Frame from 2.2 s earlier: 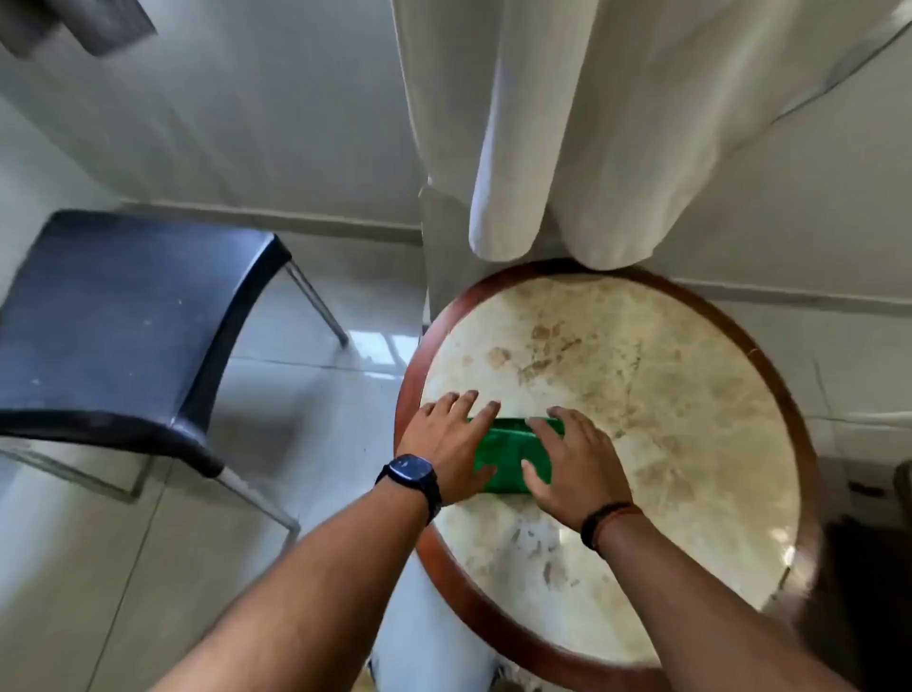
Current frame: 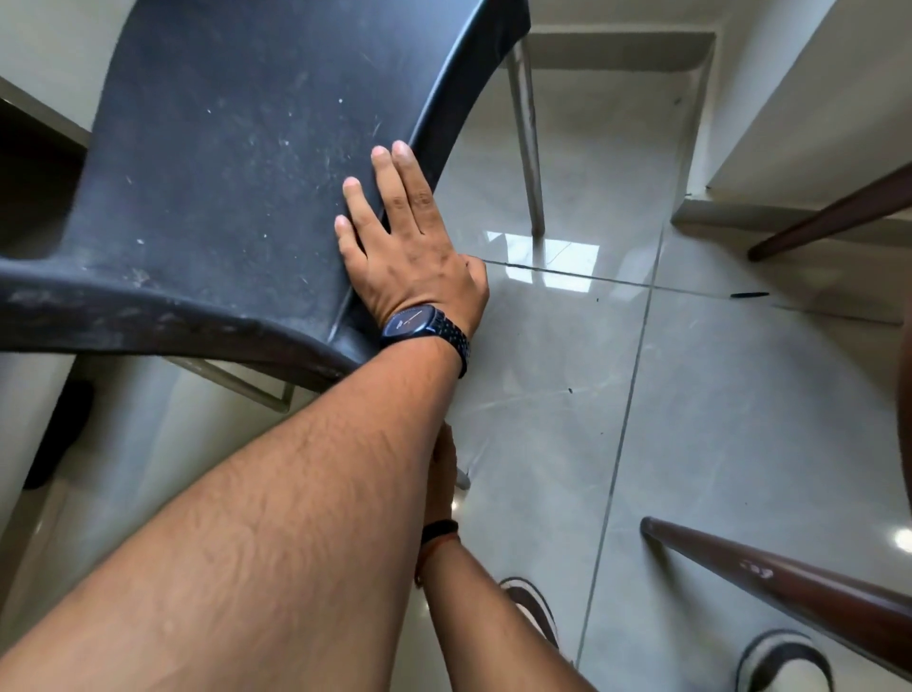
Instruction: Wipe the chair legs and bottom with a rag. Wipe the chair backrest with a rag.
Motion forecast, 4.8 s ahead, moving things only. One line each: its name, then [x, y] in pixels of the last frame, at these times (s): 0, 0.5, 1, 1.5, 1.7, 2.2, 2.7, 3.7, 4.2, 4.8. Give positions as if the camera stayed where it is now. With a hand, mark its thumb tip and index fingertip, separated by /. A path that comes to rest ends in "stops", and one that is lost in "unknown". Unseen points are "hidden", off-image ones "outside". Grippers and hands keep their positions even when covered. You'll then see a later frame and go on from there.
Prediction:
green rag: hidden [423, 414] [408, 413] [423, 465] [401, 451] [428, 472] [391, 426] [561, 74] [515, 77] [508, 63]
left hand: [456, 258]/[396, 147] [450, 264]/[381, 154] [446, 268]/[374, 158] [454, 273]/[370, 159] [455, 273]/[371, 162] [447, 269]/[354, 166] [449, 270]/[352, 168] [487, 94]/outside [472, 94]/outside [462, 94]/outside
right hand: [420, 427]/[403, 429] [408, 438]/[400, 416] [412, 433]/[388, 439] [379, 421]/[366, 440] [395, 405]/[378, 425] [370, 417]/[354, 423] [404, 422]/[386, 437] [595, 70]/[564, 72] [520, 90]/[512, 92] [501, 92]/[507, 77]

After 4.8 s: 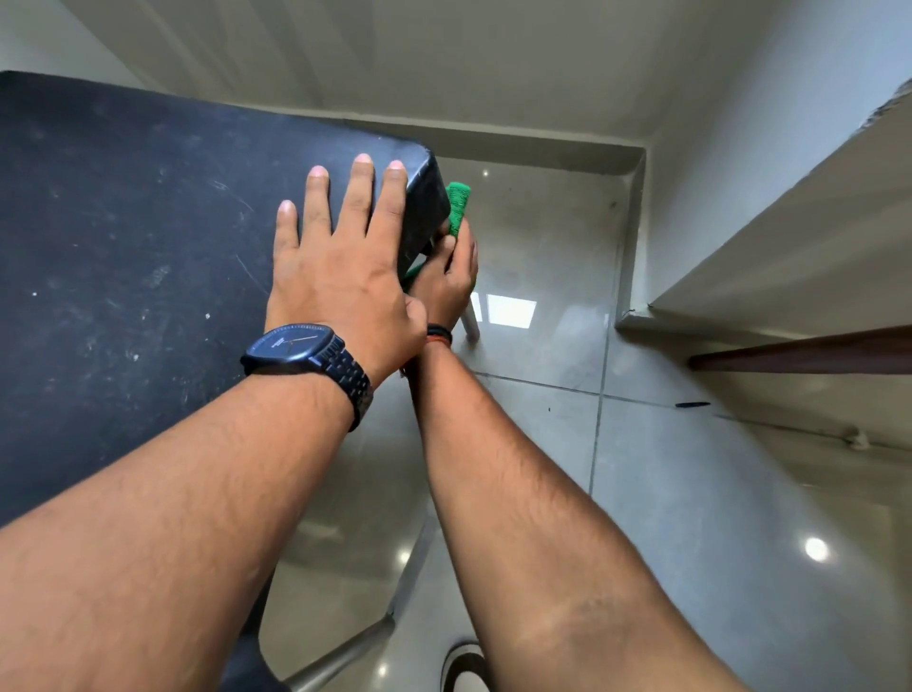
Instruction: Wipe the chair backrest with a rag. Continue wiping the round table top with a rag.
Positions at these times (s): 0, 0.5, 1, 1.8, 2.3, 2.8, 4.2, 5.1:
green rag: [452, 217] [460, 201] [431, 256] [424, 264] [453, 225] [455, 204] [483, 326] outside
left hand: [402, 291]/[390, 154] [406, 287]/[391, 156] [401, 291]/[391, 159] [399, 288]/[389, 155] [396, 291]/[388, 159] [398, 287]/[388, 156] [438, 326]/[385, 197] outside
right hand: [445, 249]/[451, 226] [455, 234]/[456, 215] [450, 243]/[433, 230] [416, 293]/[446, 249] [397, 289]/[456, 240] [452, 219]/[439, 220] [506, 325]/[491, 262] outside

